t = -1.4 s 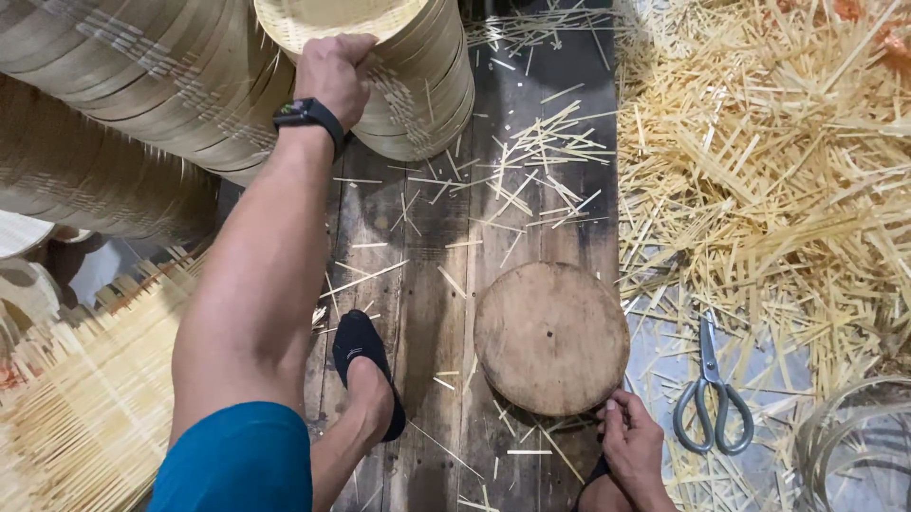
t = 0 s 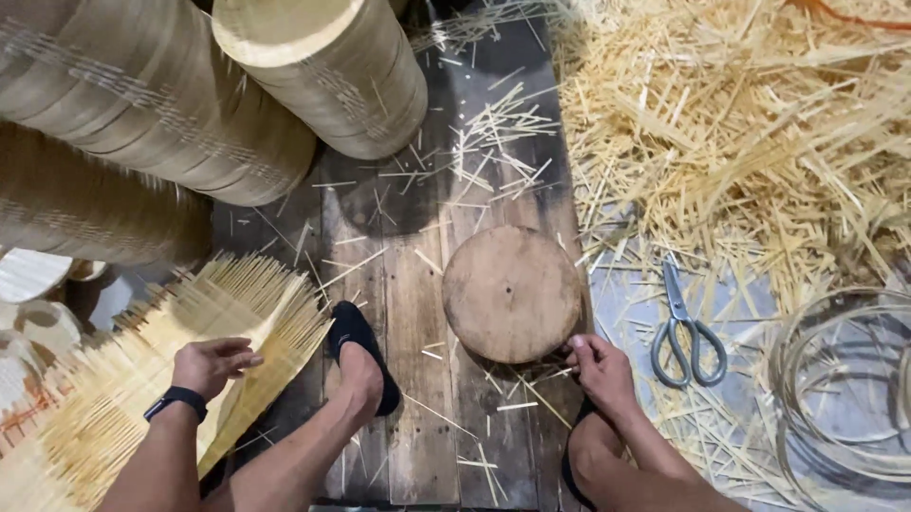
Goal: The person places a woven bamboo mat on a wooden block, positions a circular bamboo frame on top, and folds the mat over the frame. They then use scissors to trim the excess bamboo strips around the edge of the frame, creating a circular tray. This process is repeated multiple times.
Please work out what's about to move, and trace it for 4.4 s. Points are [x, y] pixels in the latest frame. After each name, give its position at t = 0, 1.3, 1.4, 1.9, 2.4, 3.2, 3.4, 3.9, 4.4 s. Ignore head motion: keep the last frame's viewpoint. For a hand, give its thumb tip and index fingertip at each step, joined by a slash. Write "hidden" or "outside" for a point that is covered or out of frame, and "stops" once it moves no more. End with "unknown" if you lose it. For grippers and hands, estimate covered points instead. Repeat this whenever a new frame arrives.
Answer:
woven bamboo mat: [192, 373] [517, 302] [515, 301] [512, 297] [516, 291] [528, 298] [535, 301] [526, 295] [526, 295]
thin bamboo hoop: hidden hidden hidden hidden hidden hidden outside outside [612, 322]
left hand: [252, 355]/[246, 343] [468, 327]/[443, 306] [471, 328]/[446, 305] [471, 320]/[445, 302] [473, 322]/[446, 305] [521, 376]/[540, 327] [528, 386]/[544, 326] [544, 368]/[537, 305] [464, 264]/[492, 250]
right hand: [577, 344]/[571, 351] [617, 315]/[616, 295] [623, 313]/[627, 297] [562, 327]/[583, 298] [564, 327]/[583, 300] [678, 352]/[698, 339] [800, 422]/[841, 423] outside [780, 293]/[742, 270]

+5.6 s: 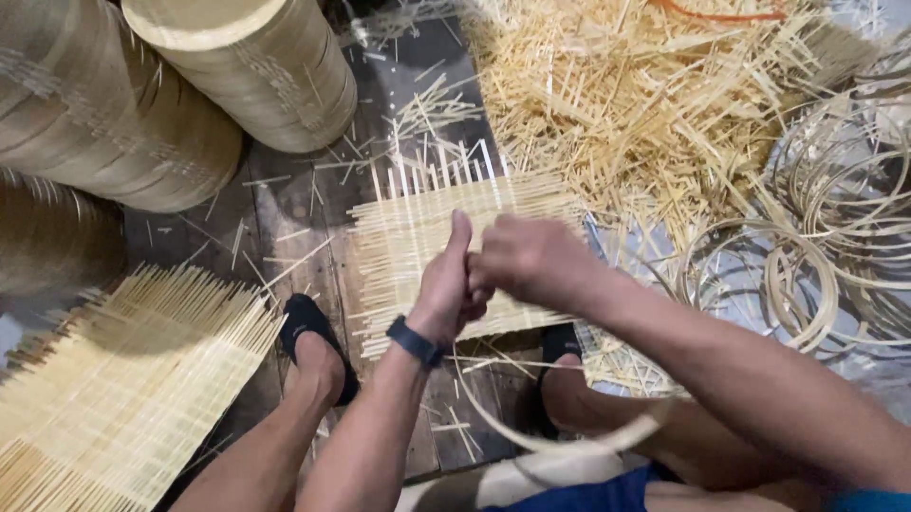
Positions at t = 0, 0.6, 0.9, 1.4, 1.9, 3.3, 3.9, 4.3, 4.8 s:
woven bamboo mat: [455, 256] [455, 256] [455, 256] [455, 256] [455, 256] [455, 256] [465, 241] [468, 242] [468, 232]
thin bamboo hoop: [562, 363] [487, 280] [470, 236] [459, 264] [459, 258] [456, 275] [463, 253] [466, 256] [466, 246]
left hand: [445, 215]/[462, 277] [374, 204]/[376, 235] [352, 214]/[365, 243] [383, 261]/[381, 268] [392, 271]/[383, 267] [391, 282]/[384, 278] [440, 198]/[438, 188] [443, 193]/[443, 185] [445, 187]/[446, 183]
right hand: [488, 268]/[490, 257] [562, 191]/[549, 228] [572, 183]/[546, 220] [519, 238]/[525, 228] [518, 236]/[522, 233] [522, 247]/[527, 243] [438, 323]/[436, 274] [438, 325]/[433, 281] [459, 196]/[454, 175]

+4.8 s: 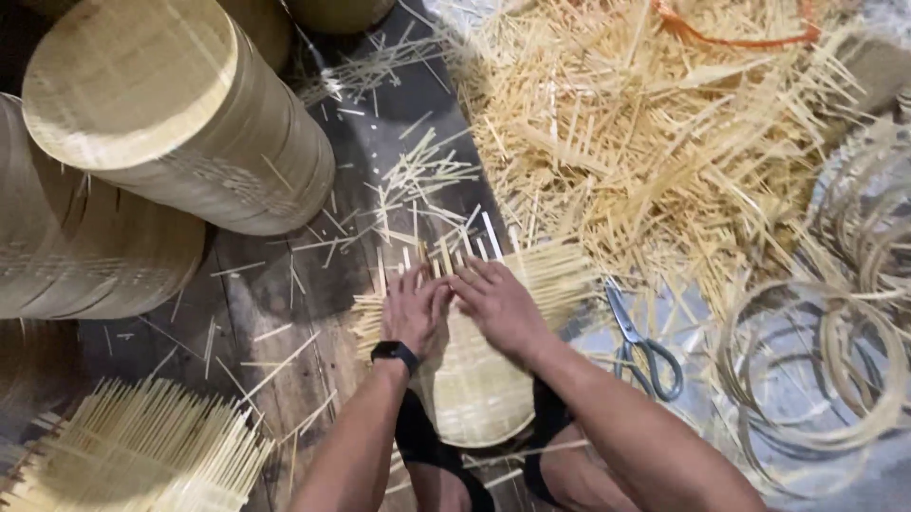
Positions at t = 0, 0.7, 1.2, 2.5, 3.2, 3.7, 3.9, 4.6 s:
woven bamboo mat: [477, 356] [476, 363] [471, 358] [460, 338] [474, 377] stops
round wooden block with handle: hidden hidden hidden [457, 337] [467, 367] [477, 367] [479, 362] [478, 372]
thin bamboo hoop: [477, 363] [477, 368] [471, 360] [457, 337] [468, 370] [473, 369] stops
grey metal scissors: [635, 340] [635, 340] [635, 340] [616, 328] [571, 343] [553, 321] [551, 318] [549, 310]
left hand: [444, 288]/[445, 279] [444, 275]/[436, 298] [411, 286]/[404, 311] [496, 334]/[422, 317] [493, 403]/[470, 330] [487, 375]/[446, 315] [487, 382]/[458, 315] [491, 404]/[496, 334]
right hand: [462, 308]/[452, 282] [485, 282]/[484, 279] [489, 272]/[504, 294] [621, 372]/[631, 351] [572, 362]/[587, 333] [565, 340]/[582, 319] [575, 334]/[583, 317] [571, 320]/[576, 303]

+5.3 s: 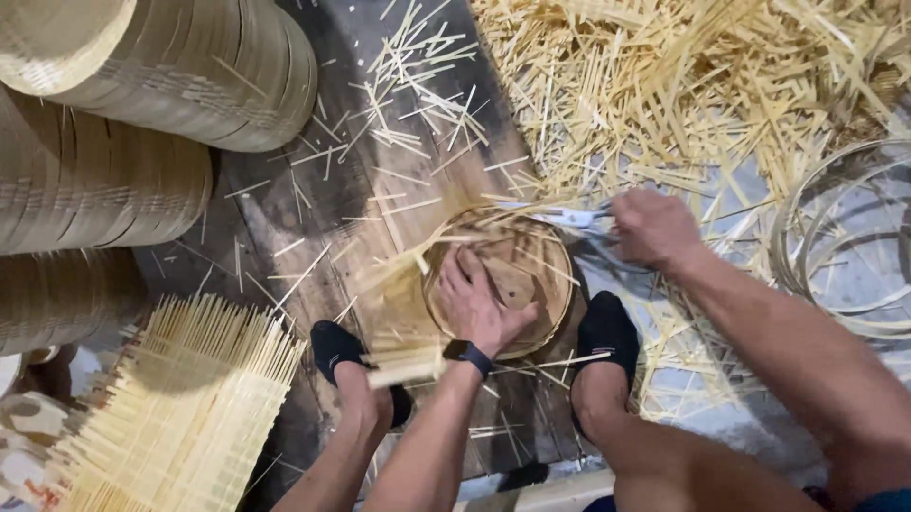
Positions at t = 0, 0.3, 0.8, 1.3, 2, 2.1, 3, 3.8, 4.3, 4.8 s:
woven bamboo mat: [491, 284] [493, 288] [485, 289] [490, 283] [490, 286] [490, 283] [489, 283] [496, 295] [523, 304] [521, 301]
round wooden block with handle: [500, 286] [500, 290] [491, 295] [494, 288] [491, 290] [492, 286] [491, 285] [496, 295] [520, 307] [520, 304]
thin bamboo hoop: [498, 284] [499, 289] [491, 294] [494, 286] [490, 289] [490, 284] [489, 283] [496, 295] [523, 304] [521, 301]
grey metal scissors: [591, 222] [565, 218] [575, 231] [578, 226] [577, 223] [579, 218] [551, 216] [632, 194] [690, 178] [690, 178]
left hand: [533, 300]/[462, 248] [528, 324]/[475, 247] [530, 304]/[469, 248] [513, 320]/[495, 246] [526, 311]/[499, 251] [541, 298]/[488, 252] [532, 313]/[504, 262] [494, 348]/[517, 301] [481, 239]/[460, 224] [515, 229]/[505, 225]
right hand: [608, 232]/[621, 215] [590, 237]/[606, 210] [607, 227]/[615, 224] [605, 233]/[614, 221] [612, 225]/[611, 224] [624, 237]/[620, 225] [603, 247]/[602, 220] [619, 219]/[641, 198] [621, 262]/[630, 250] [579, 275]/[592, 275]

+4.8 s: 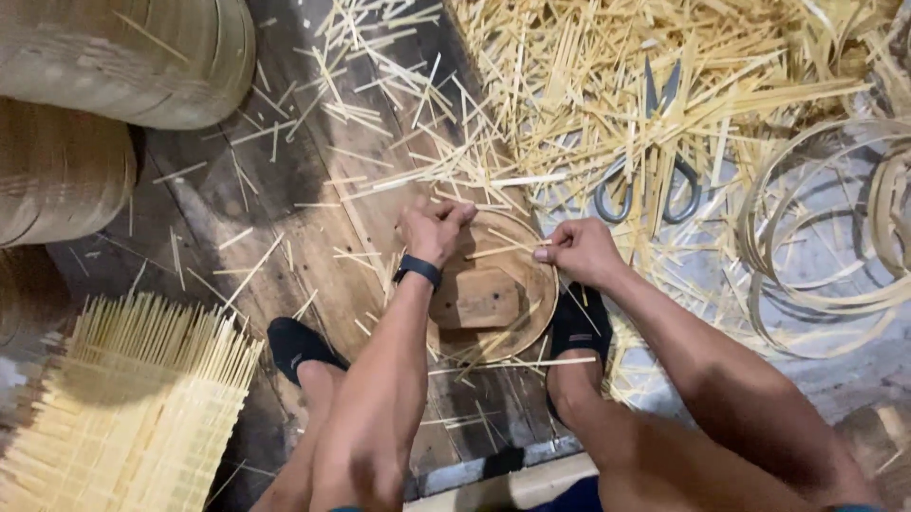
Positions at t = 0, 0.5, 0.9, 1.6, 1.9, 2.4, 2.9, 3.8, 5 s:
woven bamboo mat: [481, 287] [475, 289] [470, 285] [463, 268] [447, 277] [454, 258] [329, 263] [428, 263] outside
round wooden block with handle: [480, 290] [474, 291] [467, 280] [462, 266] [448, 273] [478, 264] [495, 249] hidden [465, 246]
thin bamboo hoop: [481, 287] [475, 289] [470, 285] [463, 268] [447, 277] [459, 260] [329, 263] [428, 263] outside
left hand: [471, 212]/[460, 209] [401, 273]/[400, 275] [397, 279]/[403, 278] [442, 332]/[446, 341] [416, 335]/[420, 340] [422, 308]/[417, 272] [197, 274]/[244, 262] [513, 314]/[494, 276] outside
right hand: [538, 257]/[552, 255] [535, 281]/[556, 267] [540, 279]/[541, 278] [522, 291]/[523, 298] [503, 299]/[538, 234] [485, 276]/[491, 257] [541, 254]/[517, 251] [540, 280]/[534, 258] [539, 283]/[537, 264]

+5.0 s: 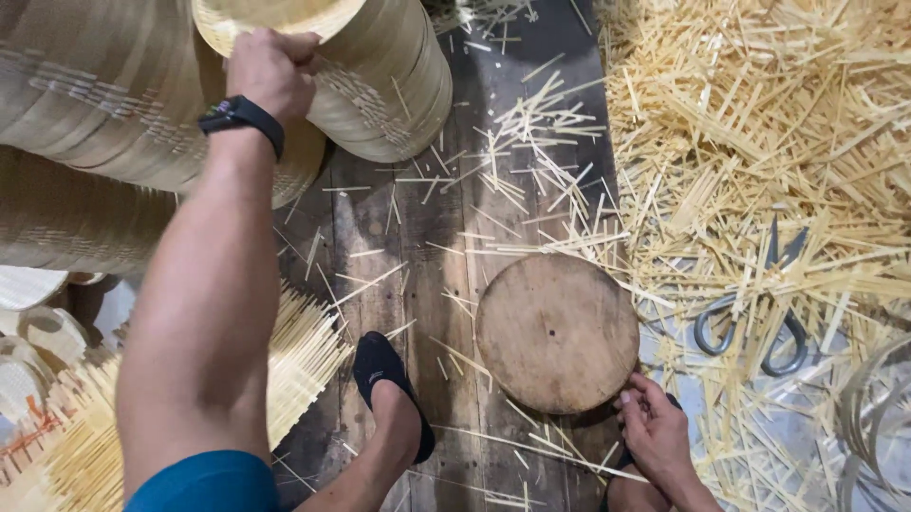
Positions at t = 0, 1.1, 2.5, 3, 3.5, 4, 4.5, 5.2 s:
woven bamboo mat: [185, 398] [287, 431] [569, 346] [568, 343] [576, 339] stops
thin bamboo hoop: hidden hidden outside outside outside outside [643, 360] [572, 328]
left hand: [308, 59]/[318, 38] [389, 383]/[392, 373] [530, 388]/[503, 354] [556, 436]/[576, 375] [566, 448]/[587, 386] [582, 440]/[584, 371] [492, 306]/[517, 286] [473, 289]/[484, 314]
right hand: [625, 399]/[626, 379] [663, 394]/[661, 373] [625, 394]/[659, 365] [631, 399]/[670, 369] [798, 434]/[844, 427] outside [845, 319]/[800, 316] [676, 314]/[662, 322]

